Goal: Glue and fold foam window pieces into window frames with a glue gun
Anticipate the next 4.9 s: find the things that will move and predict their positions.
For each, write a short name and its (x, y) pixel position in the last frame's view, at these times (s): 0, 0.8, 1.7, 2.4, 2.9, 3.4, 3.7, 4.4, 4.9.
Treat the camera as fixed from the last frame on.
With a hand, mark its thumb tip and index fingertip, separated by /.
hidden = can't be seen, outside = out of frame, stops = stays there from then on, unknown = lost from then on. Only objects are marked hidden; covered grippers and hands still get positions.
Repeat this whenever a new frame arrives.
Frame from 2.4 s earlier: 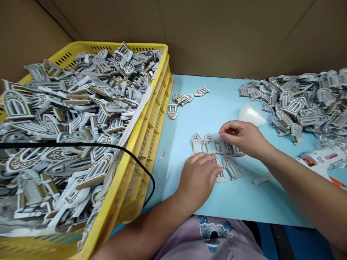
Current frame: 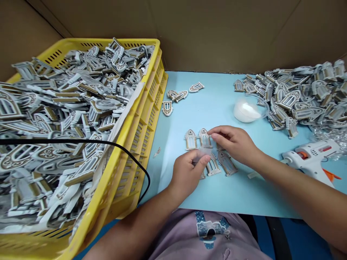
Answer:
translucent window pane film: (204, 152) (226, 138) (220, 143) stops
translucent window pane film: hidden hidden hidden (228, 152) (233, 144) stops
translucent window pane film: hidden hidden hidden hidden hidden hidden (232, 153) (227, 166) (227, 169)
left hand: (208, 156)/(209, 160) (233, 170)/(227, 169) (222, 163)/(221, 162) (238, 166)/(236, 172) (241, 169)/(235, 165) (243, 162)/(239, 164) (236, 158)/(241, 163) (234, 208)/(235, 191) (232, 209)/(232, 191)
right hand: (212, 135)/(207, 136) (232, 138)/(223, 130) (220, 140)/(217, 138) (239, 149)/(239, 150) (236, 140)/(231, 140) (238, 139)/(233, 137) (241, 152)/(236, 150) (234, 162)/(226, 162) (229, 166)/(222, 161)

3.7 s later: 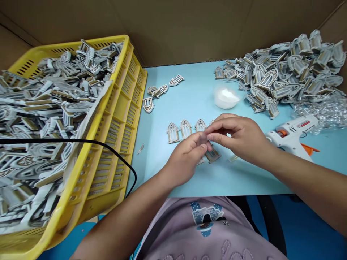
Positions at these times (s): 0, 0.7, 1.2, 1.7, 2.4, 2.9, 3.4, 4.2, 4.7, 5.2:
translucent window pane film: (203, 138) (207, 153) stops
translucent window pane film: hidden hidden hidden hidden (239, 86) (206, 146) (193, 157) stops
left hand: (206, 143)/(212, 147) (215, 192)/(215, 175) (214, 193)/(214, 176) (214, 193)/(214, 177) (211, 197)/(212, 182) (201, 196)/(205, 183) (199, 193)/(199, 177) (197, 192)/(198, 178) (192, 188)/(194, 173) (188, 182)/(192, 169)
right hand: (209, 136)/(205, 135) (213, 148)/(205, 149) (210, 153)/(203, 149) (239, 91)/(235, 88) (239, 87)/(240, 85) (208, 140)/(201, 143) (191, 152)/(187, 156) (193, 155)/(193, 157) (239, 147)/(236, 134) (282, 153)/(303, 141)

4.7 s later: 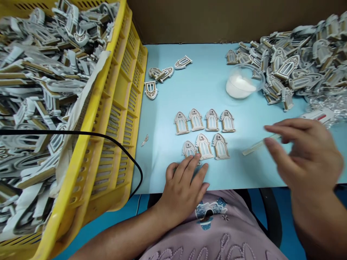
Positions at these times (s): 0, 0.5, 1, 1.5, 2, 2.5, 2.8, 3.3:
white and orange glue gun: (318, 118) (307, 132) (313, 133) outside outside outside outside (304, 187)
clear plastic bag of small parts: (328, 107) (328, 107) (328, 107) (328, 107) (292, 134) (311, 127) stops
left hand: (206, 182)/(208, 167) (202, 176)/(209, 163) (208, 183)/(218, 173) (270, 183)/(268, 167) (332, 138)/(309, 142) (302, 128)/(297, 116) (294, 125)/(293, 111) (237, 164)/(237, 130)
right hand: (265, 140)/(266, 126) (297, 147)/(318, 135) (302, 150)/(309, 141) outside outside outside outside (304, 225)/(299, 194)

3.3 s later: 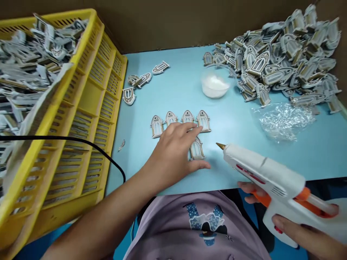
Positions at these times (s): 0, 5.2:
left hand: (206, 164)/(204, 129) (195, 155)/(190, 134)

